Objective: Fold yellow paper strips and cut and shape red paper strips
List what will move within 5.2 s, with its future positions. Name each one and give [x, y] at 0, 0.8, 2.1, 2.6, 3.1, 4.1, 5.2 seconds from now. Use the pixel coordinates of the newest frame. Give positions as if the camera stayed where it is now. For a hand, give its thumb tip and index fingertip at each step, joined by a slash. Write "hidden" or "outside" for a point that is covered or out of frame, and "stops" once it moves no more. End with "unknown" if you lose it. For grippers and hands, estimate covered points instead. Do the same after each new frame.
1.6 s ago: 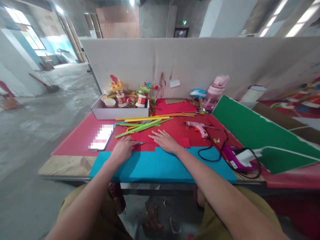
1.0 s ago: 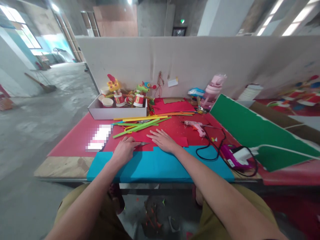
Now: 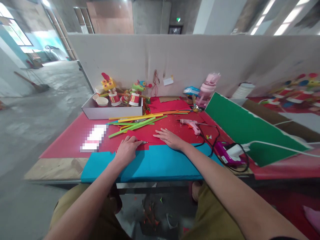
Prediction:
small craft knife: [143, 143] [149, 143] [156, 144] [159, 145] [161, 144] [163, 141] [168, 142]
red paper strip: [156, 141] [159, 140] [162, 140] [163, 140] [164, 139] [159, 137] [160, 138]
left hand: [135, 146]/[142, 141] [141, 146]/[148, 142] [147, 148]/[154, 142] [151, 147]/[156, 143] [153, 147]/[158, 142] [154, 143]/[159, 140] [159, 146]/[166, 141]
right hand: [160, 138]/[153, 136] [161, 138]/[153, 136] [172, 140]/[162, 136] [172, 140]/[162, 136] [174, 136]/[168, 131] [174, 138]/[171, 136] [176, 137]/[170, 135]

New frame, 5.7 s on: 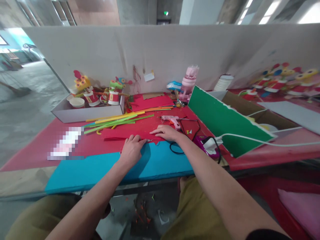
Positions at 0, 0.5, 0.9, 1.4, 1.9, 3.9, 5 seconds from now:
small craft knife: [149, 141] [151, 141] [153, 141] [142, 122] stops
red paper strip: [141, 136] [142, 136] [142, 135] [138, 135] [132, 134] [122, 145] [125, 145]
left hand: [139, 146]/[147, 140] [142, 146]/[150, 140] [145, 146]/[152, 141] [133, 126]/[141, 122] [114, 134]/[118, 131] [110, 148]/[112, 149] [113, 147]/[116, 148]
right hand: [155, 135]/[150, 134] [155, 135]/[150, 134] [155, 135]/[150, 134] [153, 136]/[149, 133] [148, 137]/[145, 130] [132, 148]/[129, 142] [136, 145]/[132, 140]

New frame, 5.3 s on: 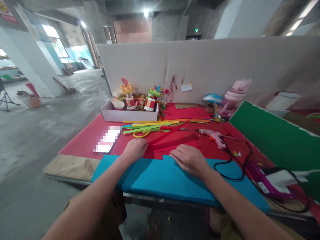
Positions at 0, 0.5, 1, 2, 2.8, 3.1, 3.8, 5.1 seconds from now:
red paper strip: [162, 143] [162, 144] [171, 150] [166, 148] [170, 149] [168, 149] [170, 148] [173, 138]
left hand: [147, 144]/[146, 148] [138, 134]/[139, 136] [144, 138]/[143, 141] [147, 147]/[150, 147] [155, 153]/[158, 150] [155, 150]/[155, 154] [154, 147]/[151, 149] [152, 143]/[153, 144]
right hand: [172, 157]/[169, 152] [185, 149]/[176, 140] [188, 151]/[185, 152] [185, 154]/[181, 155] [185, 151]/[182, 153] [182, 153]/[179, 152] [187, 150]/[190, 151] [192, 137]/[192, 140]

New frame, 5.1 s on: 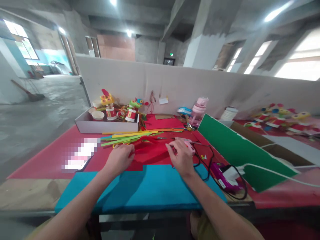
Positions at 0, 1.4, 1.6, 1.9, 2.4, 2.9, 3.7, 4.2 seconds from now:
red paper strip: [151, 148] [144, 133] [142, 134] [144, 135] [150, 135] [151, 138] stops
left hand: [132, 154]/[133, 155] [143, 127]/[144, 128] [151, 136]/[151, 133] [150, 137]/[150, 132] [144, 137]/[146, 131] [147, 140]/[149, 139] [148, 137]/[146, 138] [148, 138]/[145, 139]
right hand: [167, 146]/[167, 149] [152, 139]/[152, 129] [151, 140]/[148, 125] [152, 141]/[149, 132] [153, 141]/[154, 138] [151, 142]/[148, 138] [149, 139]/[146, 137] [149, 139]/[147, 142]

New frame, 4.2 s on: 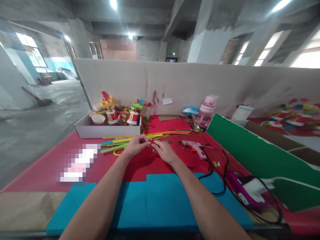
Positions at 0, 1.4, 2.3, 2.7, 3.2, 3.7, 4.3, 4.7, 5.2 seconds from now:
red paper strip: [155, 145] [153, 144] [153, 144] [153, 144] [151, 143] [151, 139] [148, 136] [153, 139] [152, 139]
left hand: [151, 143]/[148, 144] [152, 143]/[149, 142] [152, 141]/[147, 145] [152, 140]/[148, 145] [148, 136]/[146, 139] [141, 131]/[140, 134] [134, 128]/[133, 130] [142, 131]/[141, 133] [150, 134]/[148, 138]
right hand: [152, 144]/[150, 147] [152, 144]/[153, 153] [150, 145]/[150, 149] [150, 145]/[152, 152] [150, 146]/[152, 151] [155, 143]/[155, 138] [158, 140]/[162, 143] [154, 147]/[159, 138] [153, 142]/[153, 144]

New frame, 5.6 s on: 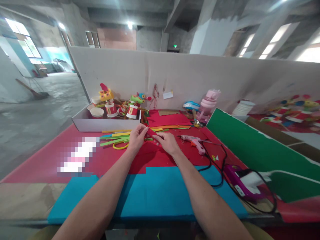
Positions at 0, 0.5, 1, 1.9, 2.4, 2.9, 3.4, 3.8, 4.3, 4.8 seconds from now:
red paper strip: [152, 133] [152, 134] [150, 133] [149, 133] [148, 133] [148, 132] [148, 133] [146, 132] [160, 126] [162, 122]
left hand: [149, 128]/[148, 131] [153, 132]/[150, 134] [147, 129]/[146, 132] [147, 128]/[144, 132] [148, 128]/[145, 132] [155, 136]/[152, 139] [145, 127]/[141, 131] [149, 130]/[146, 133] [151, 129]/[150, 130] [149, 129]/[150, 134]
right hand: [152, 135]/[154, 142] [153, 135]/[154, 143] [153, 136]/[154, 144] [152, 138]/[154, 144] [153, 137]/[154, 146] [153, 136]/[154, 146] [154, 137]/[154, 145] [156, 133]/[156, 137] [155, 131]/[153, 132] [159, 130]/[159, 134]

